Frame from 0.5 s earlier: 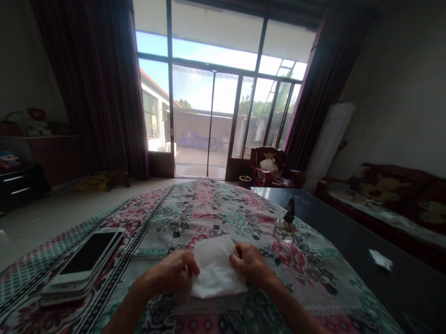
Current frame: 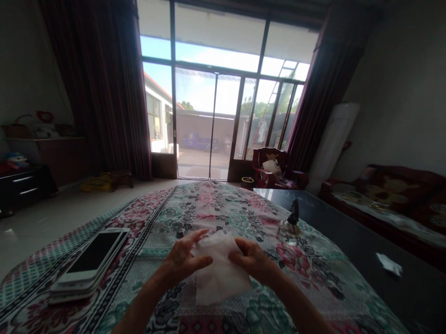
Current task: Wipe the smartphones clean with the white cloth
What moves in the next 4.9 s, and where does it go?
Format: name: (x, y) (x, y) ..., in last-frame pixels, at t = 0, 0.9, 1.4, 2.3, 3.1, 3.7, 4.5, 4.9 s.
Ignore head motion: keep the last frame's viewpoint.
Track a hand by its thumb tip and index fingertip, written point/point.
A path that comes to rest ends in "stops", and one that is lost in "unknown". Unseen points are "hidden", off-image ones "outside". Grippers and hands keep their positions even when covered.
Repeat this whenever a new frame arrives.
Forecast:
white cloth: (220, 270) (212, 250) (217, 253) (213, 237) hidden hidden (206, 249) (196, 239)
clear spray bottle with black nozzle: (291, 224) (291, 224) (291, 224) (291, 224) (291, 224) (277, 230) (269, 239) (246, 271)
left hand: (209, 258)/(209, 233) (202, 237)/(199, 229) (207, 247)/(206, 233) (205, 233)/(211, 234) unknown
right hand: (229, 256)/(225, 253) (228, 249)/(229, 230) (232, 254)/(229, 229) (226, 242)/(223, 248) (304, 224)/(312, 215) (269, 234)/(272, 228) (259, 229)/(258, 217) (233, 255)/(226, 246)

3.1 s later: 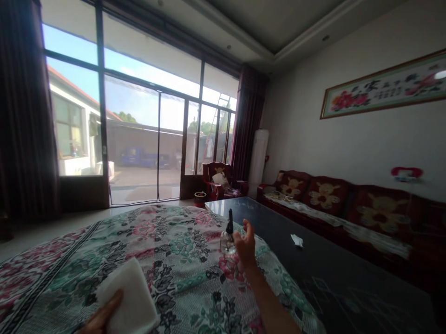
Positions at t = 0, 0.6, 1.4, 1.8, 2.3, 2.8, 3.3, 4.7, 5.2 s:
white cloth: hidden hidden (133, 301) (116, 295) (113, 293) (107, 291) (120, 292) (117, 298) (117, 299)
clear spray bottle with black nozzle: (228, 236) (216, 244) (207, 257) (173, 311) (164, 326) outside (176, 311) (235, 245) (231, 241)
right hand: (235, 231)/(241, 221) (210, 250)/(214, 243) (198, 250)/(198, 236) (159, 298)/(156, 287) outside outside (159, 313)/(159, 311) (229, 251)/(231, 239) unknown

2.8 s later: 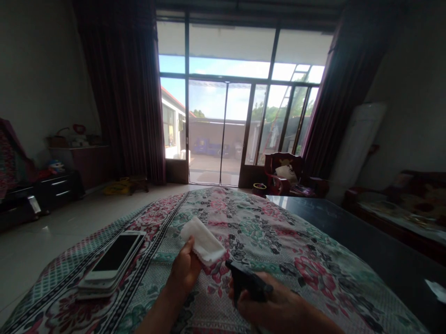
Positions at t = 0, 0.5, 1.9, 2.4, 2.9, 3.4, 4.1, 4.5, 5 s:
white cloth: (203, 241) (211, 246) (209, 250) (208, 250) (211, 252) (231, 278) (246, 268) (242, 272) (242, 272)
clear spray bottle with black nozzle: (252, 299) (268, 287) (323, 253) (316, 246) (310, 240) stops
left hand: (195, 236)/(200, 229) (204, 240)/(208, 233) (199, 242)/(204, 237) (203, 244)/(206, 238) (207, 242)/(213, 242) (227, 255)/(234, 258) (197, 239)/(199, 235) (132, 253)/(122, 236) (128, 257)/(113, 244)
right hand: (242, 308)/(235, 300) (249, 279)/(247, 277) (313, 256)/(314, 243) unknown

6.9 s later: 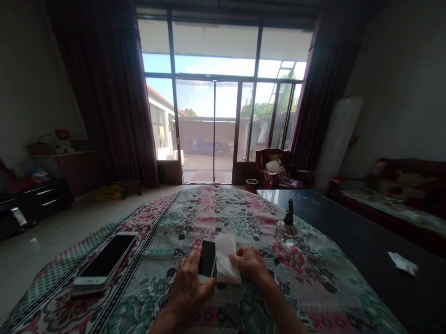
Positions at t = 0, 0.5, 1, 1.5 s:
white cloth: (227, 258) (232, 225) (199, 251) (198, 260)
right hand: (234, 254)/(237, 262) (241, 233)/(242, 233) (208, 267)/(203, 256) (210, 271)/(201, 263)

